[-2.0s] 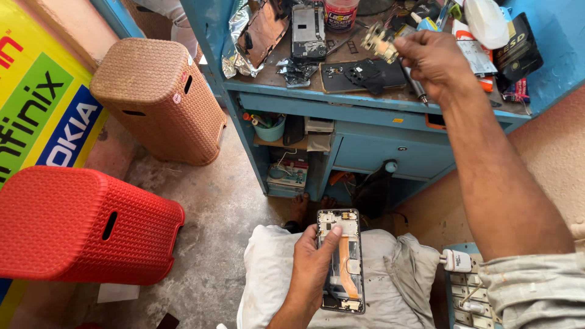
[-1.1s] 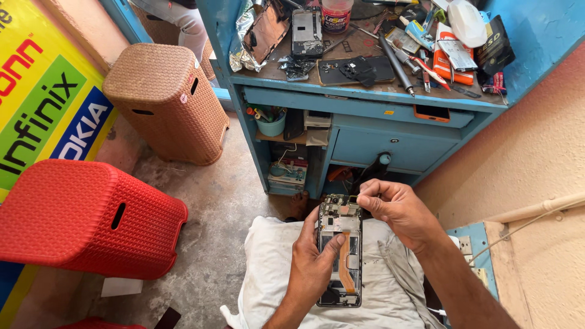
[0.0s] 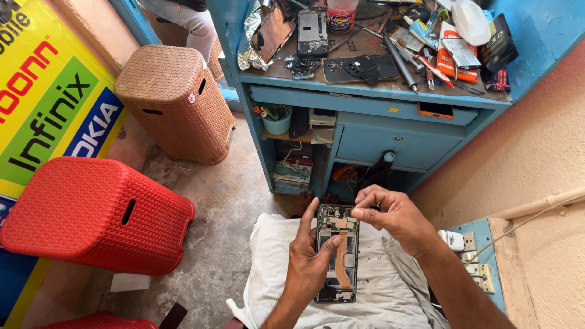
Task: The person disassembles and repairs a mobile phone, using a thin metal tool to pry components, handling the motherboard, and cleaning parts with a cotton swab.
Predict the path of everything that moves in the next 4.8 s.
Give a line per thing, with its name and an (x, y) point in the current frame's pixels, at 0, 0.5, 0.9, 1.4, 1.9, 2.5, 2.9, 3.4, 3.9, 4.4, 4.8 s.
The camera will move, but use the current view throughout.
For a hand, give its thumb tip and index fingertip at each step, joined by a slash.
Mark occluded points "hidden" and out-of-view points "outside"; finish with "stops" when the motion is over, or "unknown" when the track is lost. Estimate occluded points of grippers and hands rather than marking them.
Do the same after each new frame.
opened smartphone chassis with orange flex cable: (337, 253) (334, 256) (335, 259) (337, 264) (345, 298) (346, 312) (347, 315) (346, 313) (348, 312) (339, 284) (340, 286)
phone motherboard: (337, 219) (336, 225) (336, 227) (338, 232) (338, 263) (343, 278) (345, 281) (343, 280) (345, 278) (334, 250) (337, 253)
left hand: (341, 236)/(316, 200) (337, 243)/(315, 206) (336, 243)/(316, 208) (324, 241)/(315, 212) (322, 269)/(322, 248) (328, 274)/(331, 264) (329, 273)/(334, 268) (336, 286)/(332, 265) (335, 299)/(329, 261) (329, 264)/(319, 234) (331, 262)/(324, 239)
right hand: (357, 214)/(360, 216) (353, 222)/(356, 223) (351, 223)/(356, 223) (355, 232)/(354, 220) (360, 263)/(356, 251) (359, 270)/(362, 269) (359, 270)/(360, 263) (360, 270)/(355, 264) (350, 284)/(348, 275) (348, 254)/(341, 249) (345, 251)/(342, 250)

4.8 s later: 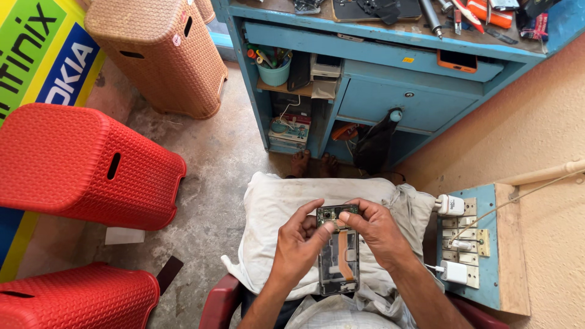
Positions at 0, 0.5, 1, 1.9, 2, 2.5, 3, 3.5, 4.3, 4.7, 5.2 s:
opened smartphone chassis with orange flex cable: (338, 250) (339, 251) (342, 252) (336, 257) (339, 257) (329, 251) (331, 254) (329, 259) (324, 257) stops
phone motherboard: (336, 218) (335, 217) (336, 216) (336, 226) (337, 226) (324, 216) (324, 218) (326, 224) (316, 224) stops
left hand: (330, 227)/(323, 203) (320, 219)/(327, 212) (323, 226)/(327, 213) (332, 231)/(330, 227) (332, 231)/(331, 227) (319, 220)/(317, 217) (318, 222)/(317, 220) (321, 229)/(320, 224) (327, 229)/(325, 225) (324, 231)/(321, 230) (324, 233)/(321, 231)
right hand: (344, 216)/(340, 214) (336, 224)/(336, 201) (335, 224)/(338, 198) (342, 220)/(339, 218) (340, 219)/(337, 219) (337, 229)/(329, 221) (335, 230)/(328, 224) (344, 218)/(338, 221) (339, 236)/(334, 227) (337, 234)/(332, 226) (335, 233)/(331, 227)

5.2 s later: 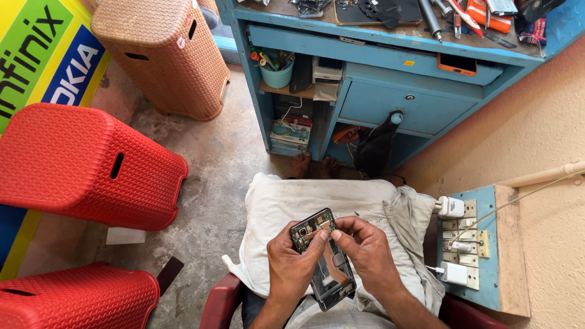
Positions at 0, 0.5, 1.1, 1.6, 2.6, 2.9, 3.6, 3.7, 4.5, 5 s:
phone motherboard: (314, 227) (313, 233) (309, 236) (310, 239) (309, 241) (311, 243) (308, 240) stops
left hand: (325, 233)/(322, 231) (326, 237)/(321, 237) (321, 238)/(316, 233) (318, 245)/(314, 237) (320, 247)/(318, 238) (319, 247)/(317, 239) (317, 245)/(316, 239) (317, 244)/(316, 239) (317, 245)/(313, 241) (315, 247)/(312, 240)
right hand: (336, 234)/(332, 228) (335, 235)/(330, 231) (326, 244)/(322, 238) (326, 245)/(322, 239) (326, 249)/(324, 242) (327, 249)/(325, 243) (327, 247)/(320, 238) (326, 246)/(320, 239) (323, 246)/(318, 240) (321, 248)/(317, 241)

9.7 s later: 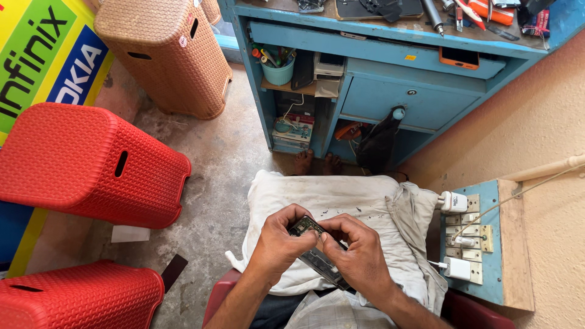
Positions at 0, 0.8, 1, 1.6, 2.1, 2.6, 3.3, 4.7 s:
left hand: (314, 233)/(313, 227) (313, 235)/(312, 229) (313, 237)/(312, 229) (314, 235)/(311, 230) (316, 237)/(313, 230) (317, 237)/(311, 232) (319, 239)/(314, 233) (314, 224)/(312, 211)
right hand: (322, 236)/(317, 229) (322, 239)/(316, 230) (322, 240)/(315, 231) (321, 239)/(315, 230) (321, 237)/(318, 231) (322, 240)/(316, 230) (325, 242)/(320, 233) (357, 200)/(349, 191)

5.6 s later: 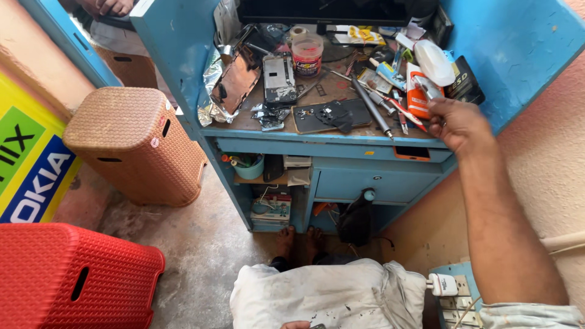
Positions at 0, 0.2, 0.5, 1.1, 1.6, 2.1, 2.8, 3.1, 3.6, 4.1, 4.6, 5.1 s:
opened smartphone chassis with orange flex cable: outside (316, 328) (305, 321) (302, 319) (305, 312) (315, 313) (326, 297) (342, 317) (342, 310) (335, 311) (336, 307) (337, 304)
phone motherboard: (312, 326) (316, 327) (303, 313) (301, 317) (304, 306) (315, 306) (349, 277) (368, 298) (370, 302) (362, 304) (365, 300) (365, 299)
thin silver metal pry tool: (306, 90) (306, 90) (306, 90) (306, 90) (309, 99) (349, 167) (426, 294) (427, 322) (416, 326) outside stops
slim dark metal tweezers: (424, 90) (423, 79) (407, 89) hidden hidden hidden hidden hidden hidden hidden hidden hidden
right hand: (425, 102)/(427, 100) (431, 92)/(429, 94) (418, 100)/(425, 94) (317, 92)/(313, 90) (322, 96)/(315, 93) (361, 37)/(358, 35) (416, 306)/(395, 278) (435, 309)/(414, 311) (396, 315)/(393, 310) (384, 326)/(383, 318) stops

